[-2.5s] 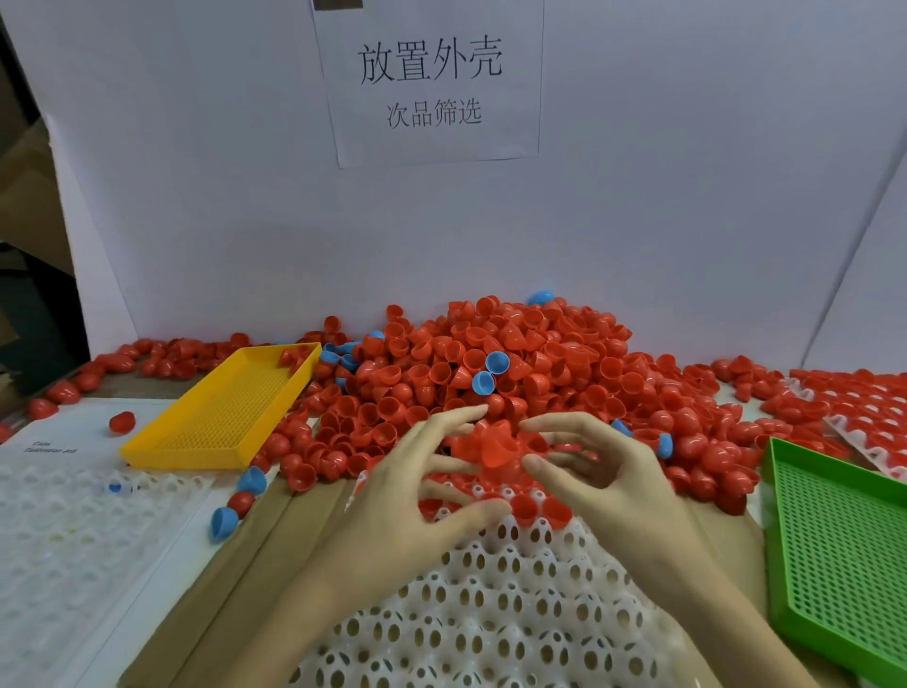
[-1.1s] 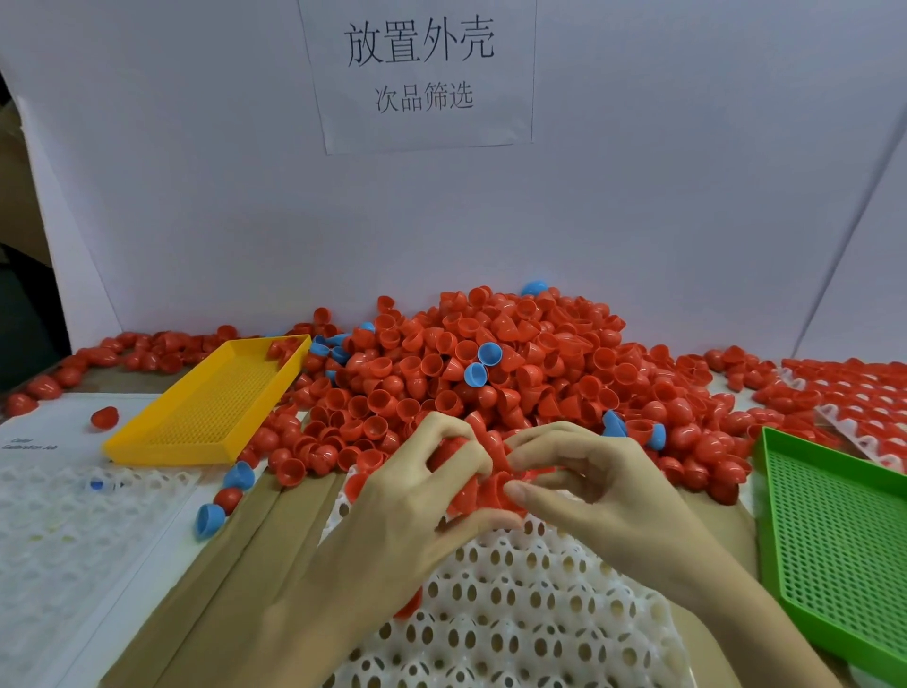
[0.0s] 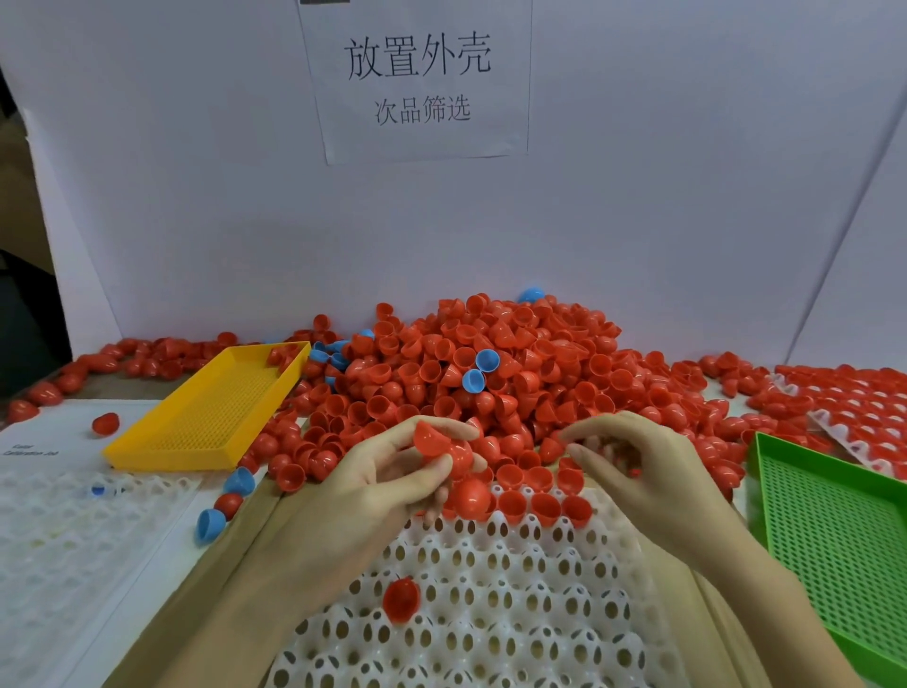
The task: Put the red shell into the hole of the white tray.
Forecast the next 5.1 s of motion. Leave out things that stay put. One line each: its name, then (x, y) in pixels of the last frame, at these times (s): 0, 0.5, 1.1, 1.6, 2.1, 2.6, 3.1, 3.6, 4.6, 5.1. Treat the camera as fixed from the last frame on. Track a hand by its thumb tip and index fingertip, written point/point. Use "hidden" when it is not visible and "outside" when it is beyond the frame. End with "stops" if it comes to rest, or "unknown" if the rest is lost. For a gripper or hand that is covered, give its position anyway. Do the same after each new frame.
red shell: (401, 600) (401, 600) (401, 600) (401, 600) (401, 600) (401, 600) (401, 600) (396, 607) (219, 366) (219, 366)
red shell pair: (469, 494) (481, 478) (527, 470) (603, 481) (610, 500) (608, 505) (599, 509) (586, 515) stops
red shell pair: (441, 447) (444, 463) (426, 462) (402, 456) (374, 440) (359, 435) (356, 437) (347, 439) (397, 461) (426, 474)
left hand: (453, 463)/(476, 436) (467, 478)/(483, 459) (435, 458)/(454, 432) (405, 453)/(439, 440) (376, 422)/(400, 411) (361, 418)/(389, 409) (356, 419)/(380, 410) (343, 418)/(366, 409) unknown
right hand: (571, 452)/(562, 442) (477, 495)/(462, 454) (526, 454)/(510, 425) (581, 487)/(584, 465) (607, 508)/(606, 500) (601, 519)/(599, 516) (498, 508)/(490, 506) (386, 582)/(372, 586) (393, 398)/(359, 397) (467, 483)/(460, 456)

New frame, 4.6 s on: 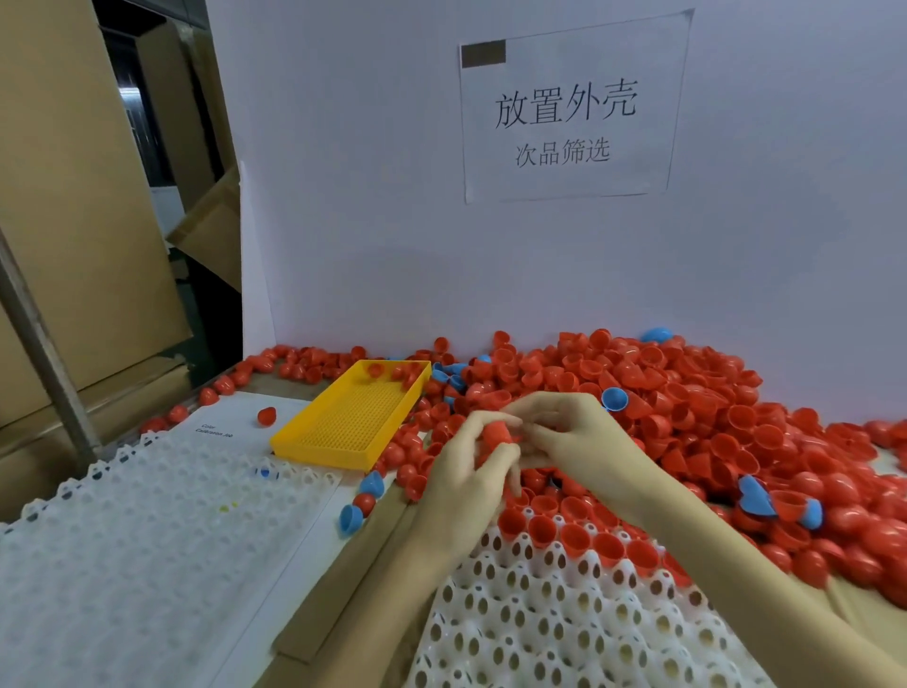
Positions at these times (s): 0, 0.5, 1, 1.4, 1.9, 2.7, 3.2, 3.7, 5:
red shell pair: (531, 490) (562, 508) (599, 535) (623, 544) (473, 549) (479, 556) stops
red shell pair: hidden hidden hidden hidden hidden hidden (725, 524) (724, 519) (570, 500)
right hand: (529, 427)/(498, 422) (612, 525)/(607, 496) (608, 551)/(612, 536) (622, 549)/(634, 541) (473, 536)/(471, 526) (583, 499)/(575, 504) (743, 531)/(720, 513) (741, 514)/(717, 505) (578, 500)/(575, 476)

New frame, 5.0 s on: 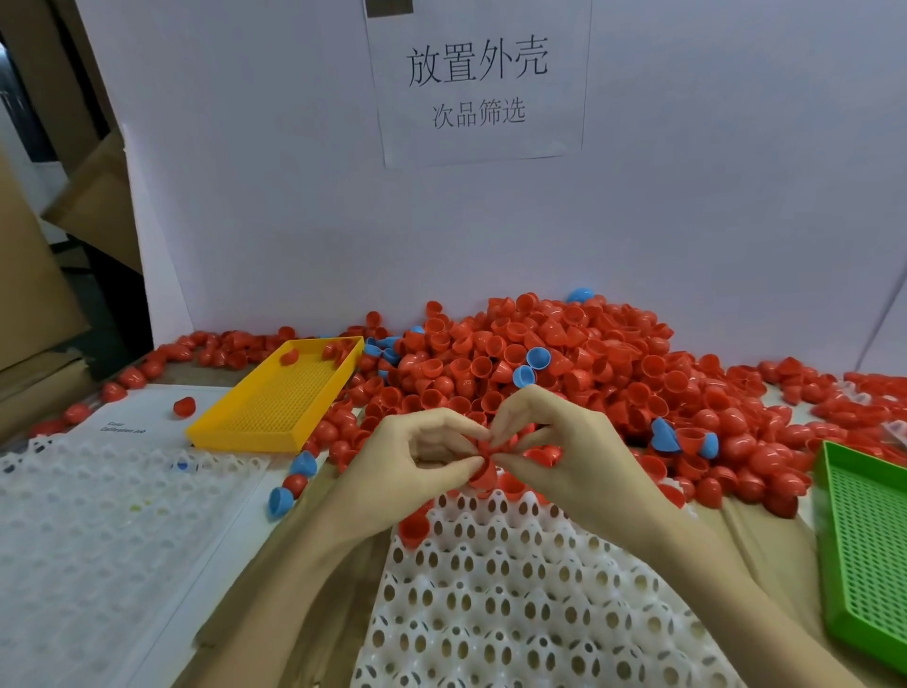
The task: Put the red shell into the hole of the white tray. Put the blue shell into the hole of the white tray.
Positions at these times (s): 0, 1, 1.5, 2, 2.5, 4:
red shell pair: (485, 454) (450, 523) stops
blue shell pair: (663, 437) (665, 436) (665, 436) (667, 412) (634, 419) (405, 437)
red shell pair: (690, 438) (687, 435) (686, 433) (702, 406) (629, 407) (535, 497)
blue shell pair: (709, 445) (699, 449) (695, 450) hidden hidden (658, 428)
left hand: (479, 462)/(492, 434) (460, 522)/(457, 510) (463, 477)/(452, 490) (471, 470)/(458, 478) (518, 464)/(526, 437) (406, 409)/(424, 420)
right hand: (499, 455)/(494, 431) (656, 429)/(633, 419) (668, 454)/(655, 421) (672, 415)/(684, 386) (624, 420)/(622, 374) (535, 504)/(522, 482)

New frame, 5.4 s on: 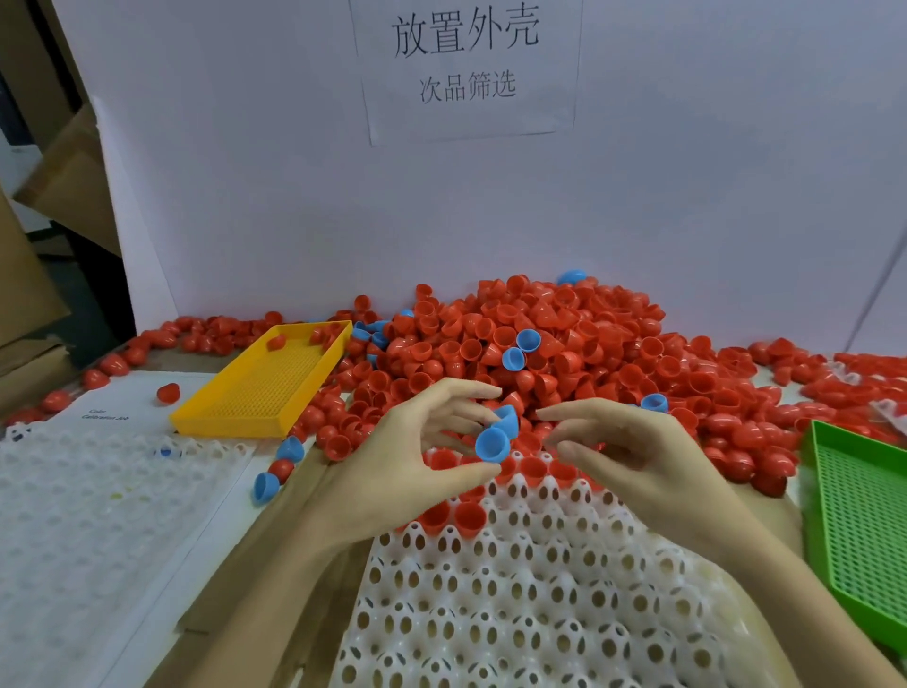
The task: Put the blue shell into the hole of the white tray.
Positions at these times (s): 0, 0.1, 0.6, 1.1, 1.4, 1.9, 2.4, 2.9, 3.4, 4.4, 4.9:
blue shell pair: (499, 434) (519, 447) (536, 474) (510, 501) (513, 507) (509, 509) stops
red shell pair: hidden hidden hidden hidden hidden hidden hidden hidden (690, 425) (636, 380) (555, 446)
left hand: (498, 467)/(499, 391) (515, 480)/(517, 398) (540, 482)/(543, 423) (507, 499)/(513, 489) (511, 509)/(517, 493) (515, 522)/(518, 517) (521, 518)/(534, 487) (506, 540)/(525, 490) (516, 516)/(526, 488) (501, 439)/(510, 414) (558, 477)/(539, 415)
right hand: (565, 450)/(543, 417) (556, 459)/(532, 415) (541, 485)/(537, 452) (576, 440)/(551, 436) (596, 432)/(571, 431) (601, 430)/(576, 433) (670, 401)/(644, 396) (663, 452)/(640, 387) (684, 443)/(681, 412) (630, 367)/(622, 356) (553, 434)/(556, 420)

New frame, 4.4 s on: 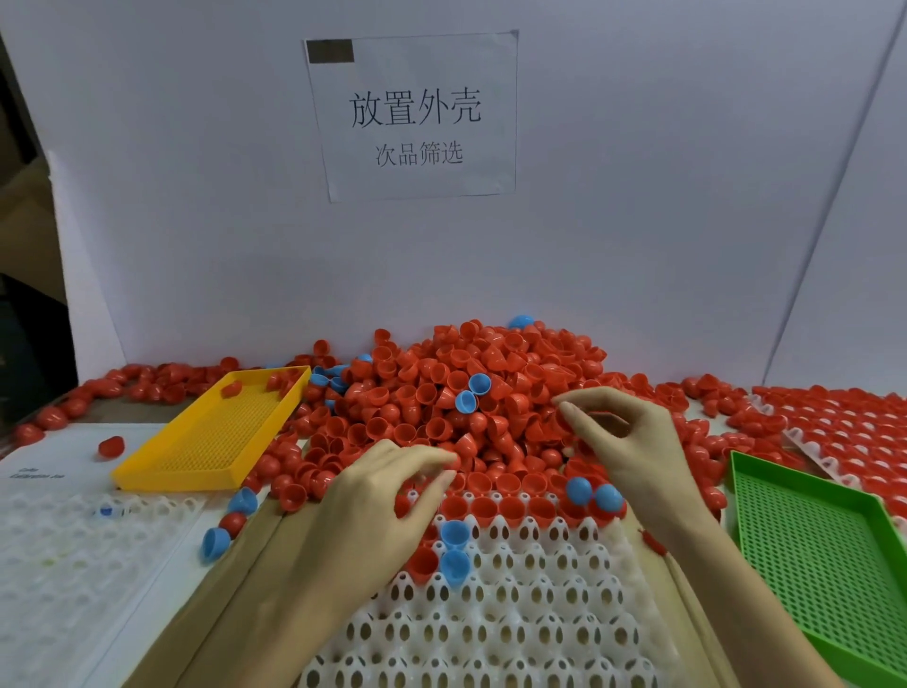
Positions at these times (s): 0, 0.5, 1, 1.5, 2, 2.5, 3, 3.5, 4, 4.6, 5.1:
red shell pair: (570, 421) (496, 487) (491, 494) (510, 481) (516, 497) (511, 498) (511, 478) (485, 550) stops
red shell: hidden (480, 470) (486, 476) (484, 470) (434, 457) (196, 442) (193, 435) stops
left hand: (449, 483)/(457, 458) (499, 517)/(482, 458) (485, 504)/(488, 461) (481, 490)/(483, 462) (426, 456)/(436, 433) (255, 454)/(237, 416) (451, 502)/(458, 494) (432, 494)/(439, 489) (403, 489)/(405, 451) (354, 484)/(351, 461) (354, 483)/(351, 457)
right hand: (564, 410)/(557, 400) (494, 476)/(497, 463) (500, 470)/(503, 464) (522, 456)/(528, 452) (542, 473)/(535, 476) (532, 477)/(523, 479) (517, 473)/(514, 465) (483, 549)/(480, 540) (474, 552)/(474, 536) (574, 458)/(573, 441) (622, 480)/(610, 492)

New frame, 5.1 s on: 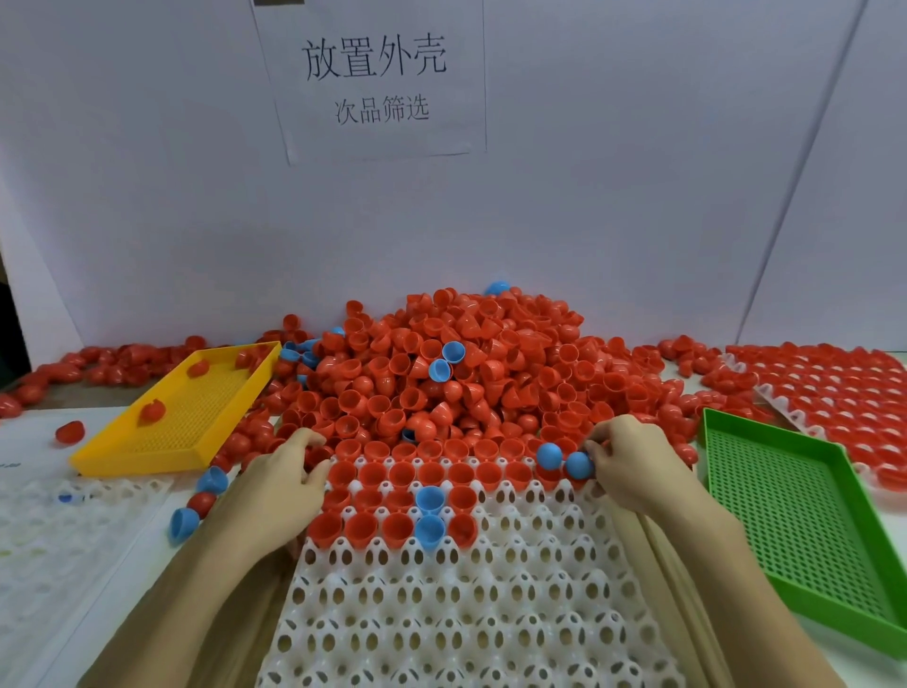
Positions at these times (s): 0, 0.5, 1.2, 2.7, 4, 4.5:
blue shell pair: (564, 461) (559, 463) (455, 449) (464, 456) (487, 517) (486, 515)
left hand: (327, 456)/(323, 430) (305, 429)/(295, 408) (455, 468)/(459, 446) (483, 497)/(465, 441) unknown
right hand: (596, 441)/(585, 452) (561, 480)/(555, 456) (469, 467)/(472, 450) (501, 449)/(469, 448) (477, 517)/(466, 499) (487, 512)/(481, 509)

